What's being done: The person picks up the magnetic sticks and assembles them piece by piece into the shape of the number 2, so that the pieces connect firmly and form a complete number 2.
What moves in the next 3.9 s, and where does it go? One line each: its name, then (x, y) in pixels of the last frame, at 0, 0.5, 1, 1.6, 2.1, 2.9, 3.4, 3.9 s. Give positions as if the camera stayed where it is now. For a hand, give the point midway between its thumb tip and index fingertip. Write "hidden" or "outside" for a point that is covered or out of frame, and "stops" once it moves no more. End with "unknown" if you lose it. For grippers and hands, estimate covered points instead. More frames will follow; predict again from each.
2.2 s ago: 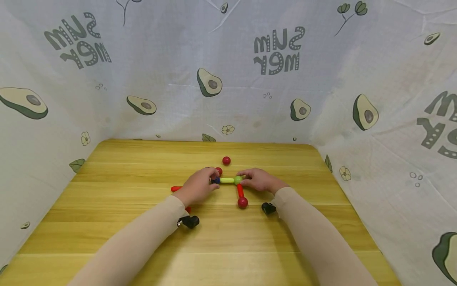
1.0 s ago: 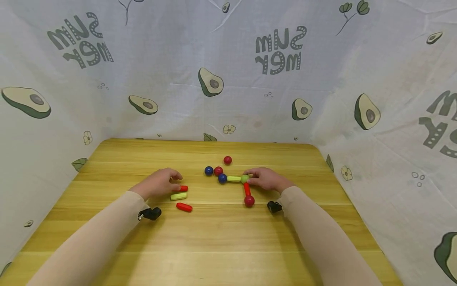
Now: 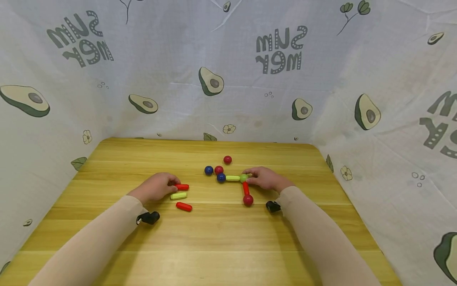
magnetic stick and ball assembly: (243, 179) (238, 178) (234, 178) (230, 178) stops
red magnetic stick: (182, 188) (190, 188) (199, 192) (209, 197) (214, 198) stops
left hand: (186, 189) (194, 191) (203, 194) (214, 199) (219, 200) stops
right hand: (252, 179) (247, 179) (243, 179) (239, 178) (236, 178) (236, 177) (236, 178) (239, 175)

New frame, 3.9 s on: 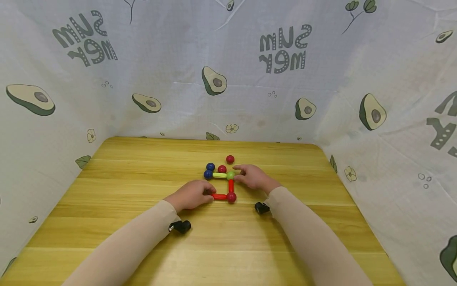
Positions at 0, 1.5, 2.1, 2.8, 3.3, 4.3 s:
blue magnetic ball: (210, 167) (210, 167) (210, 167) (211, 166) (208, 162) (197, 185)
left hand: (223, 197) (203, 175) (214, 166) (222, 165) (220, 160) (208, 187)
right hand: (241, 174) (238, 198) stops

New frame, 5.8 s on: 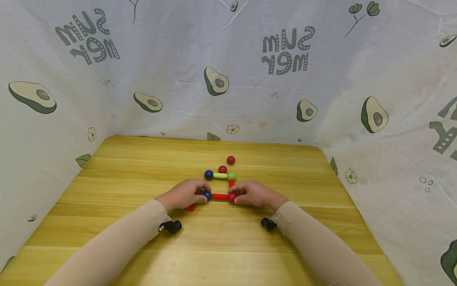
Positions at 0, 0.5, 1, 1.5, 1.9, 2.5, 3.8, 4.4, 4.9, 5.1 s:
left hand: (217, 198) (217, 198) (217, 198) (217, 198) (217, 198) (217, 198) (217, 197) (202, 192) (194, 197) (194, 196)
right hand: (239, 199) (239, 199) (239, 199) (239, 199) (239, 199) (241, 184) (238, 176) (241, 176) stops

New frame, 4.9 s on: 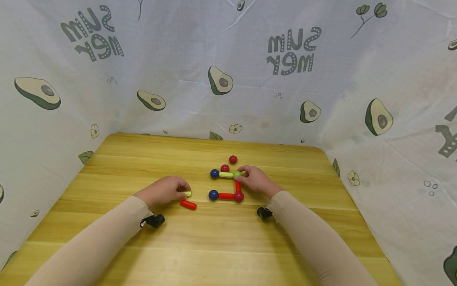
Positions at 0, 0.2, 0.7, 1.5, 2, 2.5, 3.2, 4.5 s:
yellow-green magnetic stick: (185, 194) (185, 193) (189, 188) (203, 202) (207, 205) (210, 204) stops
left hand: (196, 196) (196, 195) (199, 190) (212, 201) (217, 203) stops

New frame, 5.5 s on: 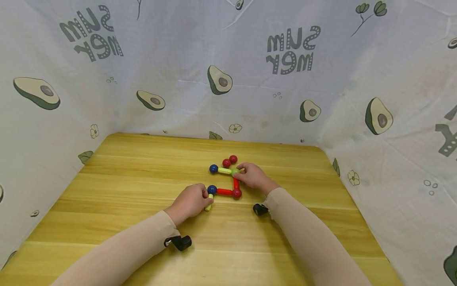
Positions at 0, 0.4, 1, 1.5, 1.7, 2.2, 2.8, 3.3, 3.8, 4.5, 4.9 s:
red magnetic ball: (226, 163) (226, 163) (226, 163) (226, 163) (226, 163) (226, 163) (228, 161) (227, 161) (223, 154) (202, 171) (196, 189)
left hand: (217, 202) (216, 199) (210, 182) (211, 168) (215, 165) (224, 160) (236, 161) (236, 163) (230, 155) (209, 173) (203, 191)
right hand: (243, 173) (243, 173) (244, 173) (248, 176) (248, 178) (248, 181) (247, 183) (246, 183) (245, 183) (227, 185) (222, 189)

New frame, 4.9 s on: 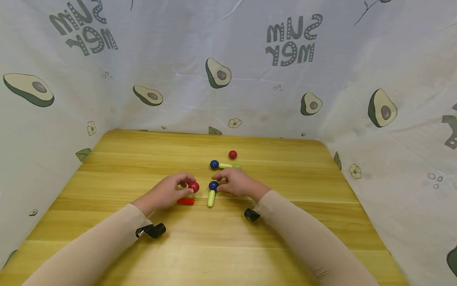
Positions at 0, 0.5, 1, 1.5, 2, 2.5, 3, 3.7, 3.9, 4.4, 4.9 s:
magnetic stick and ball assembly: (236, 167) (237, 168) (235, 167) (234, 166) (233, 165) (233, 164) (231, 163) (231, 165) (230, 164) stops
blue magnetic ball: (214, 186) (213, 186) (212, 186) (211, 185) (210, 184) (209, 183) (208, 182) (208, 183) (208, 182) (206, 180) (205, 178)
yellow-green magnetic stick: (211, 199) (211, 199) (210, 198) (209, 197) (209, 195) (209, 194) (208, 194) (208, 193) (207, 192) (204, 190) (204, 189)
red magnetic ball: (193, 188) (198, 200) (202, 207) (204, 208) (205, 208) (206, 207) (206, 207) (206, 207) (205, 207) (202, 204) (202, 202)
left hand: (203, 188) (207, 203) (211, 210) (213, 211) (214, 211) (215, 211) (214, 211) (214, 211) (213, 210) (211, 207) (199, 206)
right hand: (222, 185) (220, 187) (219, 186) (218, 185) (218, 184) (217, 184) (217, 180) (238, 186) (237, 186) (235, 183) (235, 182)

